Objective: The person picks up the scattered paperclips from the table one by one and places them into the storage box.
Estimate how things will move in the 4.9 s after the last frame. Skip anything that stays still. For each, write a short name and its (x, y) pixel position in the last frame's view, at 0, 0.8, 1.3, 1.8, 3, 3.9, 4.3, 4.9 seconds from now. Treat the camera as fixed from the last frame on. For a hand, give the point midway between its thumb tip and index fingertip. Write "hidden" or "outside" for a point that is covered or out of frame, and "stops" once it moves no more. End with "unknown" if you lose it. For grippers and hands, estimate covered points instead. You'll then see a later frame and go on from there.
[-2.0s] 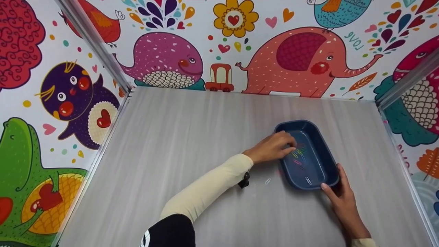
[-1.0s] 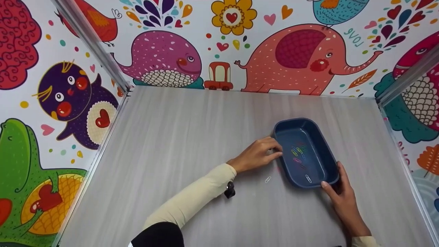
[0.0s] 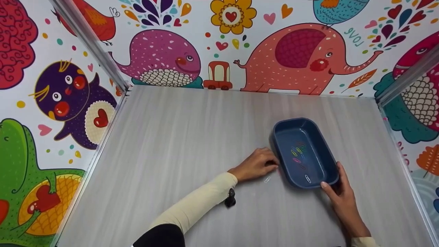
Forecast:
pink paperclip: (277, 171) (277, 171) (277, 171) (275, 170) (275, 160) (287, 161) (294, 161) (299, 164)
left hand: (279, 169) (278, 172) (277, 173) (273, 171) (271, 162) (284, 162) (292, 163) (297, 166)

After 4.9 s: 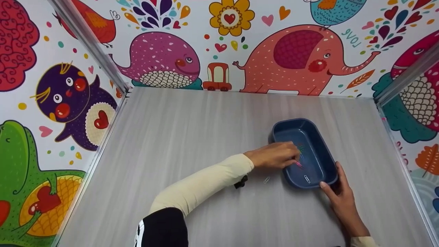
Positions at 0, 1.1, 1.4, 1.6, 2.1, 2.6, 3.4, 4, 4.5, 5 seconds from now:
pink paperclip: (298, 164) (302, 172) (300, 173) stops
left hand: (296, 166) (301, 171) (297, 172) (298, 172) (303, 170) (300, 174) (288, 174) (276, 177) (270, 181) (267, 183)

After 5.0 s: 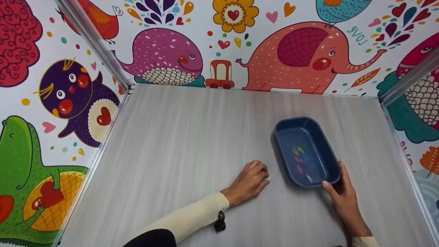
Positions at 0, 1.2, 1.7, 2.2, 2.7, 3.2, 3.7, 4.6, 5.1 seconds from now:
white paperclip: (269, 178) (270, 177) (268, 172) (266, 166) (269, 158) (277, 153) (286, 150) (303, 149) (306, 150)
left hand: (269, 181) (268, 178) (265, 175) (264, 169) (266, 161) (274, 156) (283, 152) (300, 151) (304, 151)

